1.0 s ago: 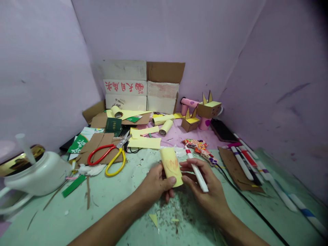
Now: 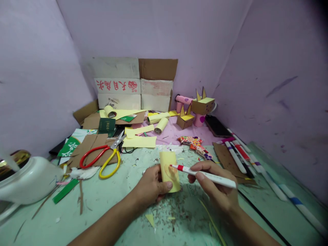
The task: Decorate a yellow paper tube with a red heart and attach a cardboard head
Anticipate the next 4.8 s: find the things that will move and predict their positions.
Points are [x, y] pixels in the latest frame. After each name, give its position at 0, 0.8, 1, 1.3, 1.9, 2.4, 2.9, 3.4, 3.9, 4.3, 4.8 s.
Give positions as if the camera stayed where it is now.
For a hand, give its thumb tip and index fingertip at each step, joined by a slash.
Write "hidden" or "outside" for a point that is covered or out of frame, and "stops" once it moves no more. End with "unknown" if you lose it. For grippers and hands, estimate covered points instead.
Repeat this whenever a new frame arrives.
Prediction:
left hand: [180, 184]/[175, 175] [181, 183]/[175, 175] [180, 183]/[175, 175] [181, 183]/[175, 175] [181, 184]/[176, 175] [181, 186]/[177, 175] [182, 186]/[176, 177] [181, 189]/[176, 175] [181, 188]/[177, 175] [177, 184]/[175, 175] [175, 178]/[173, 174]
right hand: [196, 172]/[191, 173] [195, 170]/[190, 173] [195, 170]/[191, 174] [198, 171]/[194, 175] [197, 171]/[193, 175] [197, 171]/[193, 174] [196, 171]/[192, 175] [197, 174]/[193, 180] [196, 173]/[192, 178] [197, 171]/[192, 174] [196, 170]/[190, 172]

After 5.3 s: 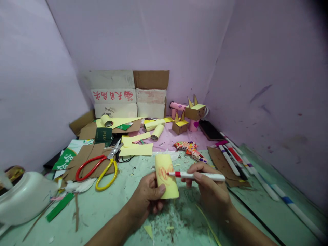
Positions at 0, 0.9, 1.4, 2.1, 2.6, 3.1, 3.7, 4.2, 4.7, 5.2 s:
yellow paper tube with red heart: [167, 176] [166, 177] [166, 176] [164, 179] [163, 178] [161, 177] [158, 174] stops
white marker with red band: [196, 176] [198, 174] [198, 177] [195, 178] [195, 182] [196, 176] [191, 176] [189, 181] [190, 183] [192, 178]
left hand: [170, 185]/[171, 181] [169, 186]/[171, 181] [169, 184]/[169, 180] [172, 193]/[170, 181] [173, 191]/[169, 182] [172, 189]/[167, 180] [169, 184]/[163, 178] stops
right hand: [193, 175]/[188, 178] [194, 172]/[189, 177] [194, 173]/[190, 177] [191, 175]/[186, 178] [190, 177]/[186, 181] [196, 171]/[187, 175] [187, 175]/[184, 177] [184, 179]/[182, 181] [184, 181]/[182, 183] [187, 178]/[184, 179]

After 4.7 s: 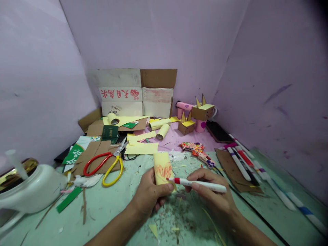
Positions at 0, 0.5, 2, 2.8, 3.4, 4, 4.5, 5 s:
white marker with red band: [197, 184] [200, 180] [203, 177] [202, 179] [202, 179] [203, 179] [202, 179] [199, 183]
left hand: [176, 183]/[168, 177] [177, 186]/[169, 179] [178, 190]/[173, 180] stops
right hand: [191, 182]/[189, 184] [194, 180]/[191, 181] [198, 176]/[194, 176] [196, 177]/[192, 178] [195, 176]/[192, 178] [196, 176]/[193, 177] [196, 177]/[192, 178] [192, 181]/[189, 183]

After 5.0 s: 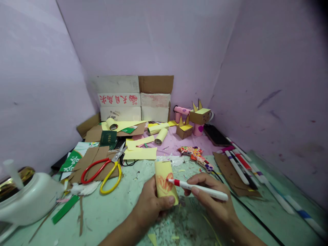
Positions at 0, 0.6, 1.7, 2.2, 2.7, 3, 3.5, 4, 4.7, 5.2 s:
white marker with red band: [198, 189] [200, 186] [201, 184] [201, 182] [203, 183] [203, 182] [204, 182] [203, 187] [200, 187] [199, 190]
left hand: [178, 198]/[172, 186] [178, 198]/[172, 185] [178, 195]/[172, 185] [177, 196]/[173, 187] [177, 199]/[174, 188] [176, 198]/[172, 187] [176, 198]/[172, 188] [176, 196]/[171, 188] [178, 201]/[176, 199] [181, 202]/[178, 204]
right hand: [190, 187]/[188, 189] [192, 184]/[189, 185] [195, 181]/[192, 182] [197, 181]/[192, 182] [198, 181]/[194, 182] [199, 179]/[196, 181] [200, 181]/[196, 183] [196, 184]/[194, 185] [192, 186]/[189, 187] [190, 188]/[188, 189]

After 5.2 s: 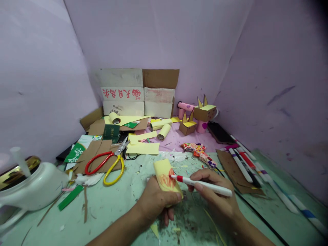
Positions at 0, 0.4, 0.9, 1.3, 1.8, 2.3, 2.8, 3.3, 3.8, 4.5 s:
yellow paper tube with red heart: [167, 180] [169, 183] [172, 187] [171, 185] [171, 185] [171, 185] [170, 185] [170, 183] stops
white marker with red band: [202, 185] [200, 186] [200, 187] [201, 188] [199, 188] [201, 191] [201, 192] [200, 188] [200, 185] [201, 184]
left hand: [183, 196]/[180, 198] [183, 200]/[182, 200] [184, 209]/[182, 204] [179, 206]/[178, 201] [177, 206]/[178, 199] [177, 206]/[178, 199] [176, 205]/[176, 197] [177, 204]/[177, 196] [177, 203]/[176, 195] [180, 201]/[177, 197]
right hand: [194, 183]/[191, 184] [193, 185]/[190, 186] [193, 186]/[191, 189] [192, 186]/[190, 190] [191, 187]/[189, 190] [192, 190]/[189, 192] [191, 190]/[188, 192] [191, 186]/[188, 188] [192, 184]/[189, 184] [193, 182]/[191, 184]

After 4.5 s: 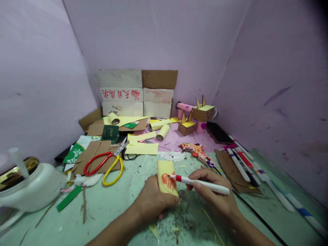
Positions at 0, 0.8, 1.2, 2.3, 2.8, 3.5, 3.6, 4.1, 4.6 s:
white marker with red band: [200, 184] [200, 185] [199, 186] [199, 187] [200, 186] [199, 187] [199, 184] [200, 191] [202, 187]
left hand: [179, 201]/[175, 196] [179, 201]/[177, 196] [179, 203]/[177, 197] [180, 201]/[178, 197] [181, 199]/[178, 199] [180, 199]/[177, 196] [180, 201]/[177, 196] [175, 206]/[173, 196] [172, 210]/[172, 200]
right hand: [192, 182]/[189, 184] [191, 182]/[189, 185] [191, 184]/[188, 186] [191, 186]/[188, 188] [192, 185]/[189, 187] [191, 186]/[189, 188] [192, 185]/[188, 187] [192, 190]/[189, 192] [193, 185]/[190, 187]

